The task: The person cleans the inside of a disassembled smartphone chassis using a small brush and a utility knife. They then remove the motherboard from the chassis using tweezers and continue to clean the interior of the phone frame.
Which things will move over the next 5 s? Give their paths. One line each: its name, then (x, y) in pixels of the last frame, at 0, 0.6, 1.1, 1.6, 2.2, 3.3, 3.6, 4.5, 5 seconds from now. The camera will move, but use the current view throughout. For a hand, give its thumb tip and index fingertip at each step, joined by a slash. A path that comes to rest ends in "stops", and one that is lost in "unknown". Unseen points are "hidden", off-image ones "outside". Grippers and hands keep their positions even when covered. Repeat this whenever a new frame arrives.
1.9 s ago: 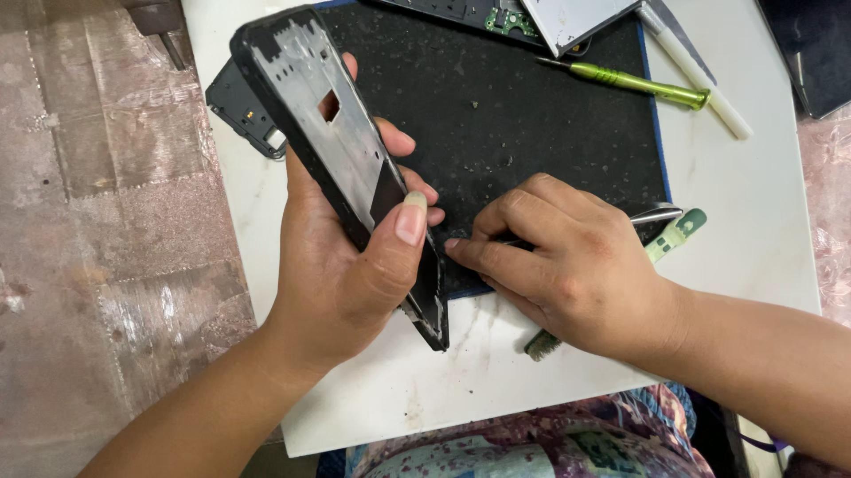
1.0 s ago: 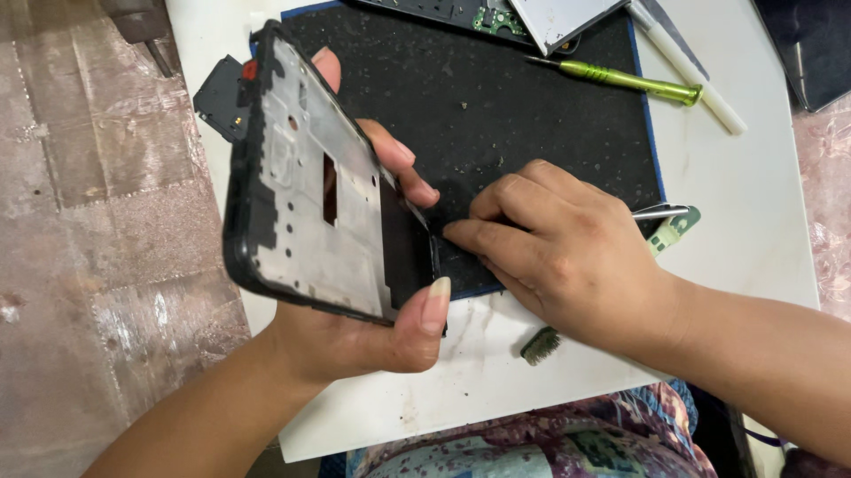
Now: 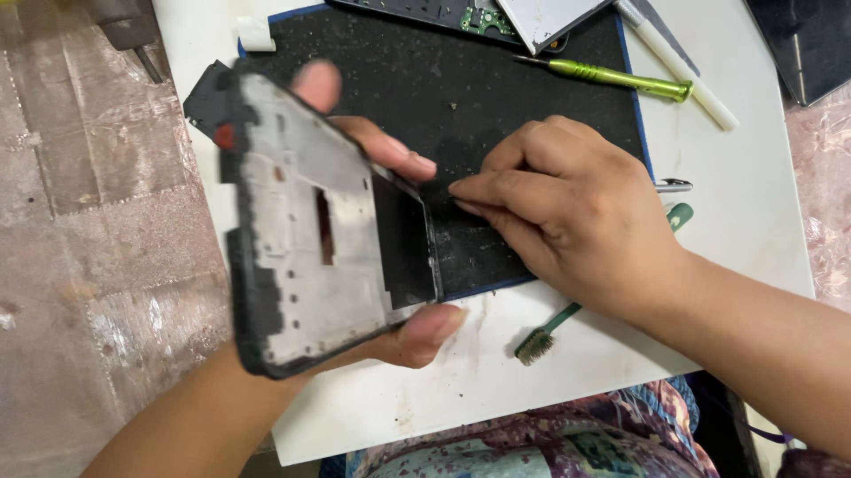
black and silver phone frame: (332, 228) (329, 265) (324, 250) (338, 262) (323, 235) (311, 179) (310, 174) (317, 179) (323, 175)
silver utility knife: (668, 186) (652, 181) (643, 180) (646, 185) (646, 176) (651, 187) stops
left hand: (458, 324)/(320, 91) (459, 327)/(415, 164) (469, 320)/(421, 180) (466, 318)/(415, 174) (468, 312)/(417, 168) (462, 306)/(405, 156) (464, 305)/(406, 152) stops
right hand: (481, 213)/(465, 197) (467, 211)/(458, 194) (462, 207)/(449, 191) (465, 219)/(452, 206) (465, 208)/(453, 191) (467, 197)/(455, 180) (460, 196)/(450, 176) (478, 206)/(447, 190) (472, 199)/(444, 179)

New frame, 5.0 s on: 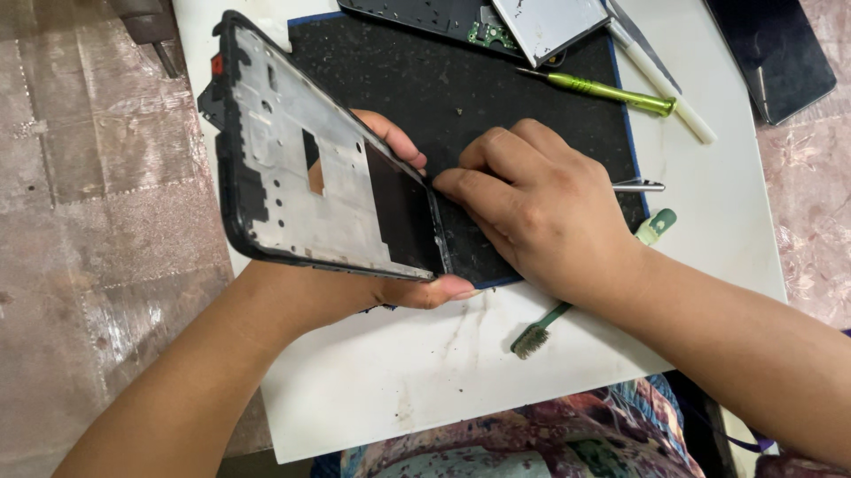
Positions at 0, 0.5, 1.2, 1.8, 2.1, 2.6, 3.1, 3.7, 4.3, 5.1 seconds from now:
black and silver phone frame: (330, 177) (351, 163) (338, 159) (329, 144) (329, 151) (349, 176) (347, 174) (335, 173) (333, 188) (376, 279)
silver utility knife: (632, 186) (817, 149) (722, 189) stops
green toothbrush: (560, 309) (560, 309) (597, 193) (534, 208) (504, 214) (534, 213) (532, 213) (512, 222) (536, 245) (661, 149)
left hand: (460, 301)/(409, 154) (453, 317)/(409, 103) (463, 305)/(415, 130) (457, 289)/(408, 127) (457, 294)/(410, 139) (466, 303)/(431, 184) (467, 299)/(432, 167) (457, 300)/(424, 151) (453, 305)/(421, 143) (476, 293)/(440, 170)
right hand: (469, 204)/(443, 184) (592, 193)/(578, 171) (621, 209)/(586, 164) (560, 239)/(498, 180) (557, 259)/(497, 196) (580, 245)/(531, 192) (576, 248)/(524, 198) (561, 264)/(500, 203) (575, 286)/(528, 229) (648, 166)/(623, 139)

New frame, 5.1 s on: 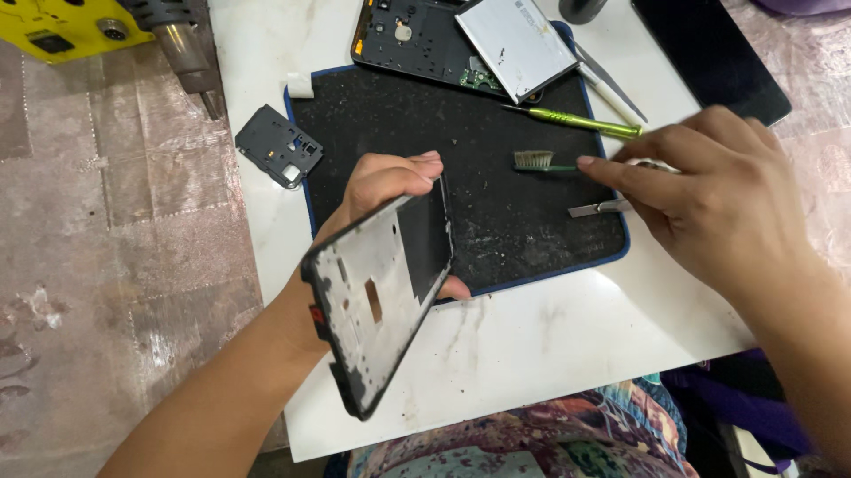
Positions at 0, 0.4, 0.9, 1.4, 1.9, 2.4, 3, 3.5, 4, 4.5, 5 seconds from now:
black and silver phone frame: (383, 285) (398, 305) (403, 296) (394, 293) (393, 291) (391, 297) (397, 296) (406, 291) (411, 292) stops
silver utility knife: (605, 207) (626, 199) (656, 186) (632, 198) (625, 199) (622, 200) stops
left hand: (472, 301)/(437, 188) (468, 297)/(438, 189) (468, 285)/(432, 178) (463, 282)/(435, 180) (463, 288)/(437, 186) (466, 285)/(448, 198) (468, 278)/(431, 184) (472, 281)/(437, 178) (469, 282)/(433, 173) (468, 279)/(434, 177) (466, 275)/(438, 176)
right hand: (619, 185)/(594, 163) (622, 225)/(624, 209) (513, 233)/(472, 211) (486, 233)/(464, 216) (483, 234)/(454, 215) (479, 239)/(456, 224) (489, 237)/(461, 226) (487, 240)/(459, 228) stops

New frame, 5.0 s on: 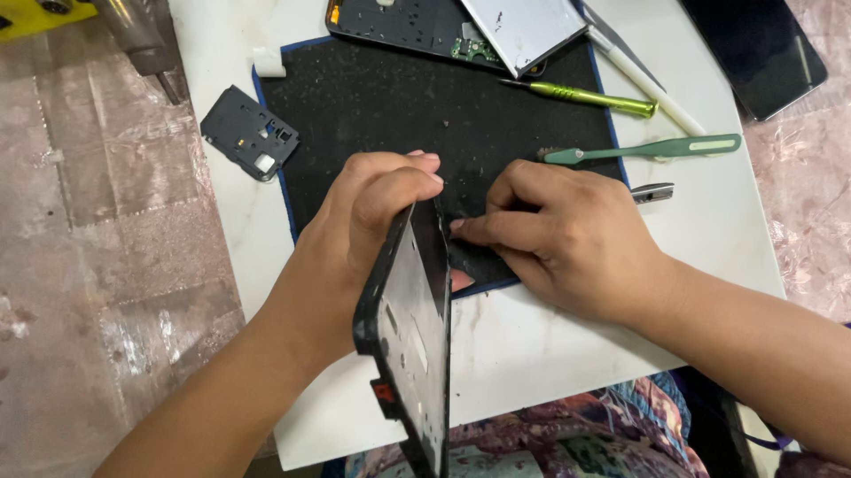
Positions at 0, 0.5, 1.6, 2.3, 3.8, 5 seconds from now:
black and silver phone frame: (410, 319) (408, 324) (391, 314) (400, 319) (409, 335) (325, 271)
silver utility knife: (646, 194) (641, 197) (640, 202) (643, 215) (638, 209) (644, 197)
left hand: (469, 286)/(435, 183) (472, 286)/(436, 187) (463, 289)/(434, 197) (469, 281)/(429, 184) (461, 280)/(431, 218) (451, 262)/(387, 151)
right hand: (492, 244)/(463, 235) (489, 248)/(459, 238) (486, 247)/(464, 230) (502, 276)/(465, 248) (491, 238)/(453, 215) (505, 241)/(462, 220)

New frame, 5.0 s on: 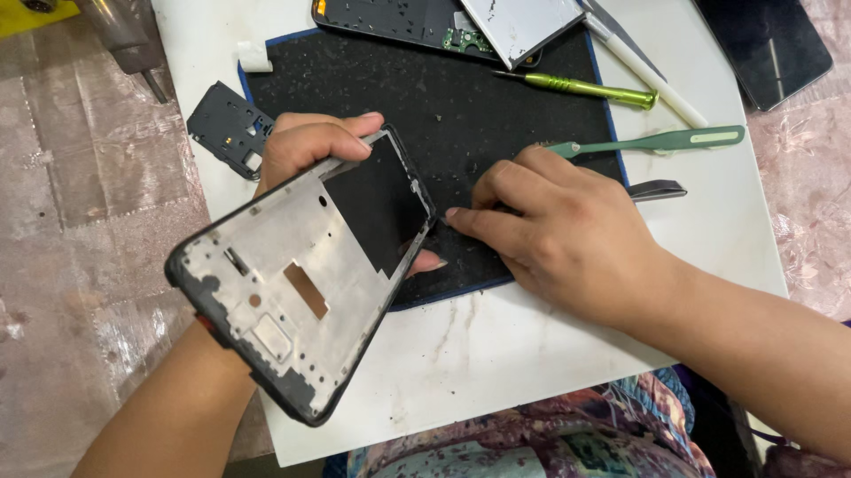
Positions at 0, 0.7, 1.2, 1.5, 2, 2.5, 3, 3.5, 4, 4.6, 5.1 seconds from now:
black and silver phone frame: (312, 272) (386, 316) (403, 323) (405, 322) (418, 323) (427, 322) (440, 328) stops
left hand: (444, 261)/(372, 148) (444, 260)/(408, 202) (438, 248)/(418, 218) (440, 249)/(421, 219) (453, 251)/(435, 229) (400, 426)/(462, 232) (449, 313)/(414, 172) (440, 289)/(426, 152) (449, 299)/(459, 167) (432, 259)/(453, 173) (440, 266)/(459, 176)
right hand: (501, 238)/(456, 218) (481, 226)/(449, 203) (477, 228)/(455, 210) (474, 232)/(452, 214) (471, 233)/(455, 216) (481, 226)/(462, 203) (476, 211)/(460, 190) (483, 215)/(461, 196) (484, 219)/(461, 198) (487, 217)/(459, 194) (481, 213)/(466, 198)

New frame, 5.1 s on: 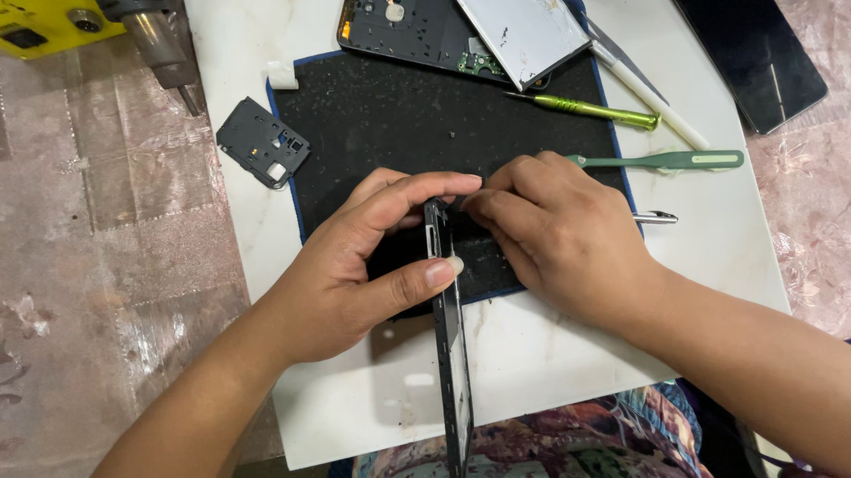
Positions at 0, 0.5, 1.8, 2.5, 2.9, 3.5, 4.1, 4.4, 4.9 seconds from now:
black and silver phone frame: (449, 332) (447, 330) (425, 335) (431, 297) stops
silver utility knife: (648, 216) (644, 221) (640, 213) (636, 216) (626, 205) (610, 196) (629, 210) (645, 243) (642, 241)
left hand: (454, 271)/(473, 187) (450, 270)/(465, 184) (410, 241)/(445, 189) (388, 203)/(388, 185) (392, 201)/(394, 176) (393, 204)/(389, 183) (391, 200)/(388, 180) stops
right hand: (490, 224)/(477, 210) (498, 242)/(470, 214) (483, 258)/(469, 242) (482, 247)/(459, 229) (473, 241)/(447, 224) (459, 233)/(438, 215) (483, 264)/(449, 238) (500, 303)/(460, 268) (493, 280)/(466, 261)

